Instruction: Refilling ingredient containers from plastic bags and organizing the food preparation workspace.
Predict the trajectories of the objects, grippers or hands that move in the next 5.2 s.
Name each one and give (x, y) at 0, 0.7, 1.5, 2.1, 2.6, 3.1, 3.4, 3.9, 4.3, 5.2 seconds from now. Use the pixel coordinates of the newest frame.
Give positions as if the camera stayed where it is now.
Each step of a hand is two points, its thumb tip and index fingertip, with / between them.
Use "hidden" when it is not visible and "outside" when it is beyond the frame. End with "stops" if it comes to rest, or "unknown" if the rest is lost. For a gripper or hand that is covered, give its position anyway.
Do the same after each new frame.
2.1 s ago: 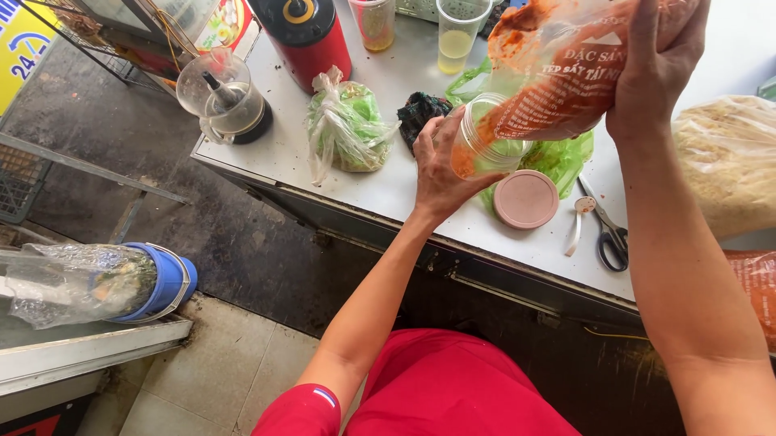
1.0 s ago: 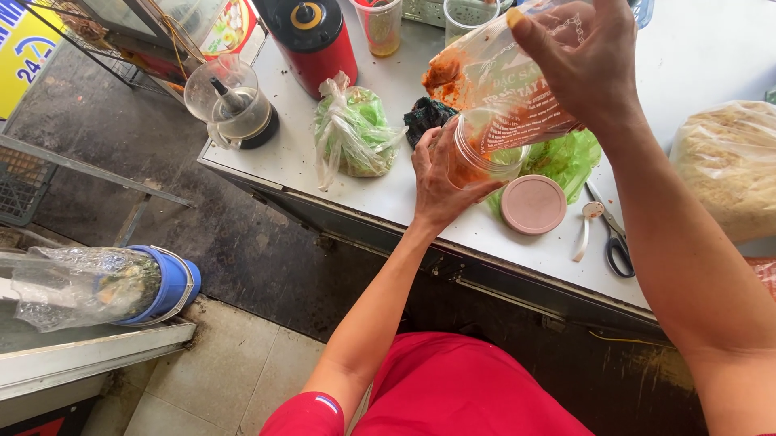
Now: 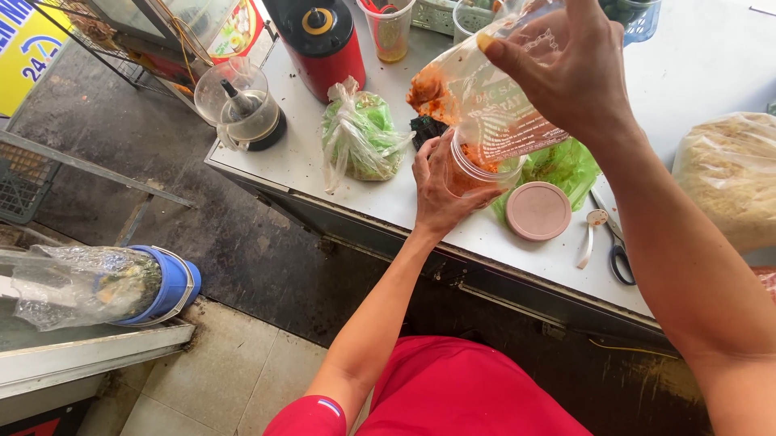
clear printed bag with red sauce stain: (491, 91) (477, 94) (536, 86) (648, 155) (613, 146) (617, 139) (626, 138) (629, 114) (573, 90) (460, 91)
left hand: (498, 194)/(450, 131) (491, 196)/(441, 135) (478, 206)/(429, 142) (582, 250)/(552, 187) (581, 223)/(559, 200) (567, 221)/(553, 214) (572, 228)/(568, 220) (539, 231)/(531, 224) (455, 187)/(455, 181) (432, 181)/(434, 173)
right hand: (487, 54)/outside (451, 83)/(485, 1) (582, 20)/(596, 5) (713, 173)/(659, 138) (664, 163)/(619, 142) (656, 157)/(615, 137) (668, 156)/(628, 135) (757, 110)/(698, 101) (686, 15)/outside (441, 37)/(466, 20)

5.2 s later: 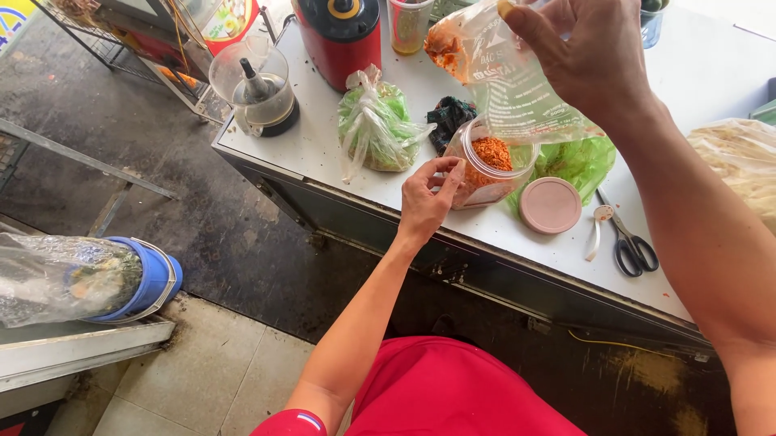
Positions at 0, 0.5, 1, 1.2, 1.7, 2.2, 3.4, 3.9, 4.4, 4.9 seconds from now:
clear printed bag with red sauce stain: (515, 75) (547, 80) (599, 112) (576, 132) (581, 146) (618, 141) hidden hidden hidden hidden
clear plastic jar of dried shrimp: (489, 163) (489, 160) (495, 154) (490, 149) (462, 125) stops
round pink lid: (550, 205) (550, 205) (550, 205) (550, 205) (550, 205) (514, 201) (482, 196) stops
empty green plastic bag: (564, 157) (564, 157) (564, 157) (564, 157) (564, 157) (649, 135) (673, 177) (563, 222) (66, 385) outside
left hand: (463, 168)/(461, 161) (471, 173)/(467, 167) (520, 192)/(465, 124) (519, 184)/(469, 112) (591, 248)/(574, 186) (546, 239)/(526, 178) (623, 193)/(600, 167) (488, 234)/(497, 215) (92, 342)/(99, 324) outside
right hand: (507, 18)/(526, 4) (570, 9)/(577, 18) (678, 89)/(649, 102) (608, 121)/(623, 114) (604, 142)/(597, 141) (636, 147)/(632, 145) (632, 246)/(634, 219) (637, 179)/(556, 156) (128, 427)/(40, 386) outside

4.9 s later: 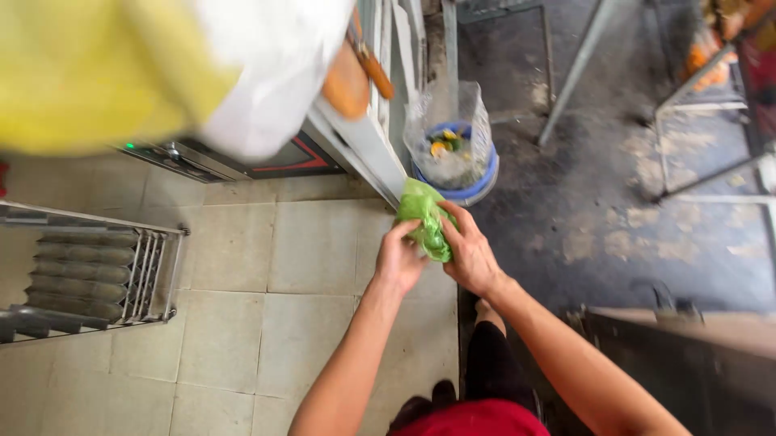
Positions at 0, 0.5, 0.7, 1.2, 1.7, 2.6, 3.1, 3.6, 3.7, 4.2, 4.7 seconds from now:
empty green plastic bag: (426, 219) (448, 133) (445, 140) stops
left hand: (414, 224)/(409, 208) (388, 208)/(397, 210) (420, 189)/(433, 192) (758, 350)/outside unknown
right hand: (452, 249)/(438, 211) (455, 132)/(459, 107) (474, 154)/(472, 141) (762, 303)/(718, 272) outside unknown

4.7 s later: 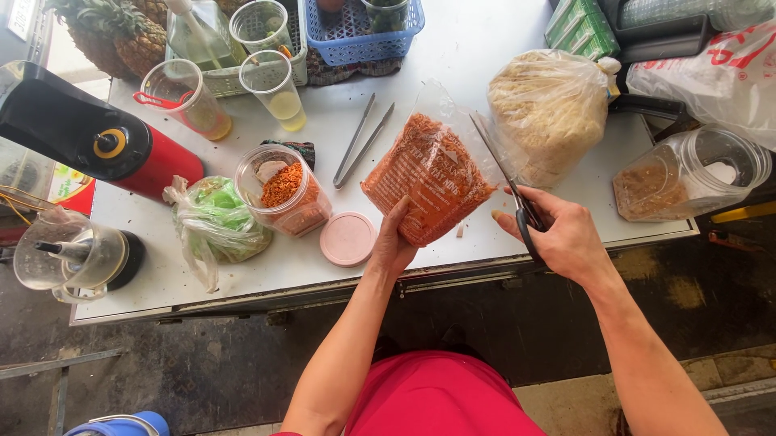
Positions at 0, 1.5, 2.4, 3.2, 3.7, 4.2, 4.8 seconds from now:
clear printed bag of dried shrimp: (428, 172) (465, 158) (393, 90) (365, 82) (346, 84) (335, 88) (325, 91)
black-handled scissors: (514, 194) (529, 217) stops
left hand: (400, 202)/(411, 189) (378, 193)/(447, 208) (233, 163)/(226, 135) (244, 154)/(220, 110) (255, 161)/(239, 113) (248, 161)/(241, 121) (238, 164)/(226, 113)
right hand: (499, 220)/(510, 194) (443, 179)/(389, 183) (360, 100)/(360, 79) (306, 86)/(321, 68) (288, 91)/(309, 74) (274, 93)/(298, 73) (268, 86)/(296, 67)

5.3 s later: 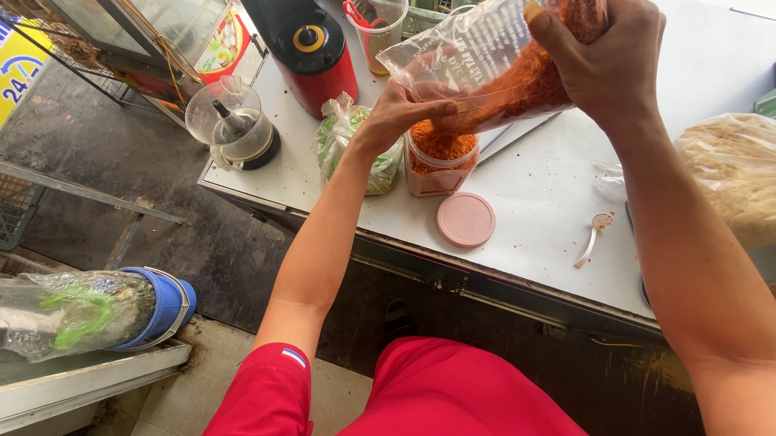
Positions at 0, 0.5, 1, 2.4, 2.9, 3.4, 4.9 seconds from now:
clear plastic jar of dried shrimp: (440, 154) (440, 154) (457, 146) (578, 239) (666, 311) outside outside
clear printed bag of dried shrimp: (500, 67) (508, 62) (564, 79) (753, 223) outside outside outside
left hand: (452, 113)/(448, 50) (439, 141)/(415, 58) (467, 185)/(438, 88) (582, 280)/(579, 185) (651, 348)/(711, 258) outside outside
right hand: (543, 34)/(563, 21) (565, 19)/(582, 24) (636, 48)/(620, 65) outside outside outside outside

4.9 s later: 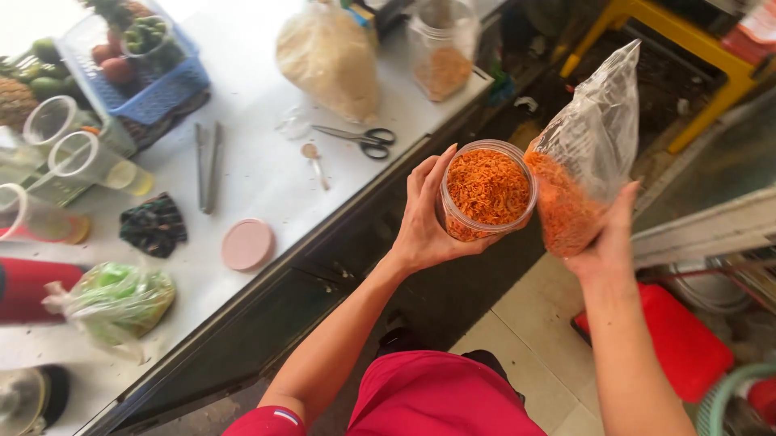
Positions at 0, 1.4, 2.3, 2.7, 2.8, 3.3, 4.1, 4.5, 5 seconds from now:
clear plastic jar of dried shrimp: (486, 191) (222, 152) (225, 158) (225, 158) (225, 158) (225, 158) (225, 158) hidden hidden
clear printed bag of dried shrimp: (582, 163) (394, 116) (488, 120) (650, 65) (673, 49) outside outside outside (614, 78)
small metal drawer: hidden hidden hidden hidden hidden hidden hidden (496, 19) (499, 40)
left hand: (492, 240)/(450, 149) (249, 149)/(158, 148) (472, 96)/(485, 98) (658, 60)/(649, 3) (687, 54)/(685, 15) outside outside outside (590, 73)/(596, 81)
right hand: (645, 180)/(586, 162) (406, 124)/(379, 125) (523, 108)/(538, 80) (673, 62)/(663, 59) (694, 42)/(683, 42) outside outside (524, 41)/(504, 36) (527, 76)/(511, 70)

